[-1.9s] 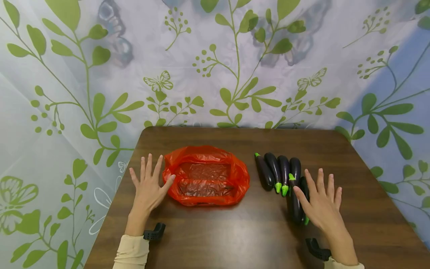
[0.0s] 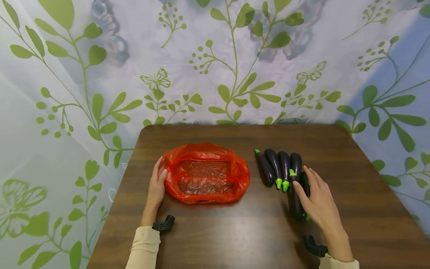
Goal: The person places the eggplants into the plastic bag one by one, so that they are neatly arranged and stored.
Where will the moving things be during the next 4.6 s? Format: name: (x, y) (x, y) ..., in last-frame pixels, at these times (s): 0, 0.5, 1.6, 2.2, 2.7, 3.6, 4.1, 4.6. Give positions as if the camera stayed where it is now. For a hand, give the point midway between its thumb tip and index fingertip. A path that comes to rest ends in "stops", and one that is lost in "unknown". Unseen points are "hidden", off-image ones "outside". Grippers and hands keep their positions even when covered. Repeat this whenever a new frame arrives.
dark purple eggplant with green stem: (295, 195) (295, 195) (295, 195) (295, 195) (295, 193) (291, 186) (286, 183) (281, 181)
right hand: (305, 175) (305, 181) (300, 188) (299, 189) (299, 188) (296, 180) (292, 177) (288, 175)

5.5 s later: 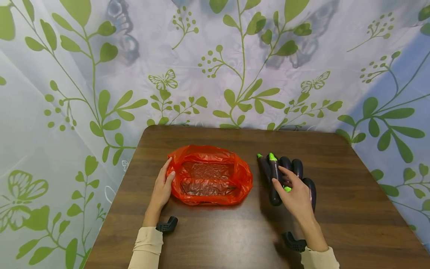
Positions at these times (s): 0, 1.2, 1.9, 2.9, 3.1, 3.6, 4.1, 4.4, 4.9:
dark purple eggplant with green stem: (275, 180) (259, 176) (247, 174) (240, 173) (239, 172) (234, 172) (226, 171) (222, 171) (216, 173)
right hand: (280, 175) (264, 169) (250, 168) (244, 166) (242, 166) (236, 166) (229, 165) (225, 165) (218, 166)

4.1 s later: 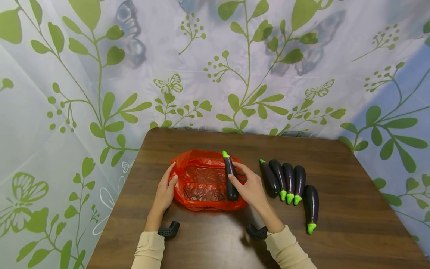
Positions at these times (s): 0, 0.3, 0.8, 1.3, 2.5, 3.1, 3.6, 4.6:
dark purple eggplant with green stem: (230, 176) (226, 176) (220, 178) (213, 179) (205, 182) (200, 183) (197, 183) (196, 181)
right hand: (233, 170) (229, 170) (222, 171) (216, 172) (208, 175) (204, 175) (202, 175) (195, 177)

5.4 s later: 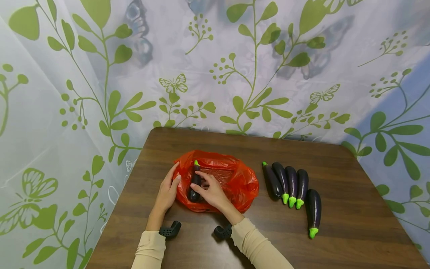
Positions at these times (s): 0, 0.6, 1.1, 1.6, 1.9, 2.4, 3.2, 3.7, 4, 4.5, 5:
right hand: (196, 179) (198, 179) (200, 181) (199, 183) (199, 182) (195, 182) (195, 182) (197, 180) (198, 179) (201, 177) (204, 176)

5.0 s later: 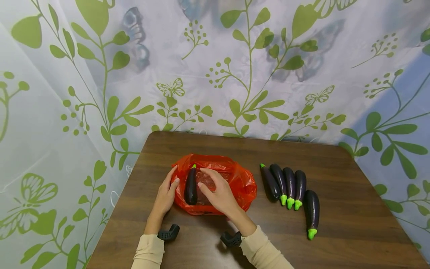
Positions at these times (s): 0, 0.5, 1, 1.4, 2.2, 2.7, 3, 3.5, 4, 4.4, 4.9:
right hand: (202, 178) (208, 175) (216, 174) (223, 173) (237, 172) (246, 171) (251, 170) (258, 172) (265, 173) (271, 176) (274, 178)

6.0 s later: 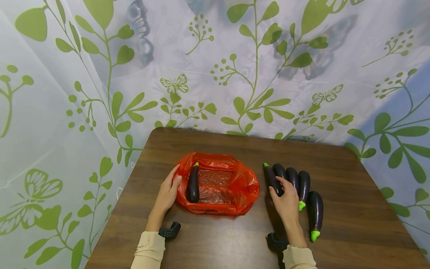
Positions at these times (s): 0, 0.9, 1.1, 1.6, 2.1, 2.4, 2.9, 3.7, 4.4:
dark purple eggplant with green stem: (272, 181) (270, 182) (270, 182) (272, 179) (274, 177) (274, 176) (274, 173) (274, 169) (270, 167)
right hand: (278, 183) (274, 185) (274, 185) (277, 183) (279, 181) (279, 180) (280, 177) (280, 174) (277, 172)

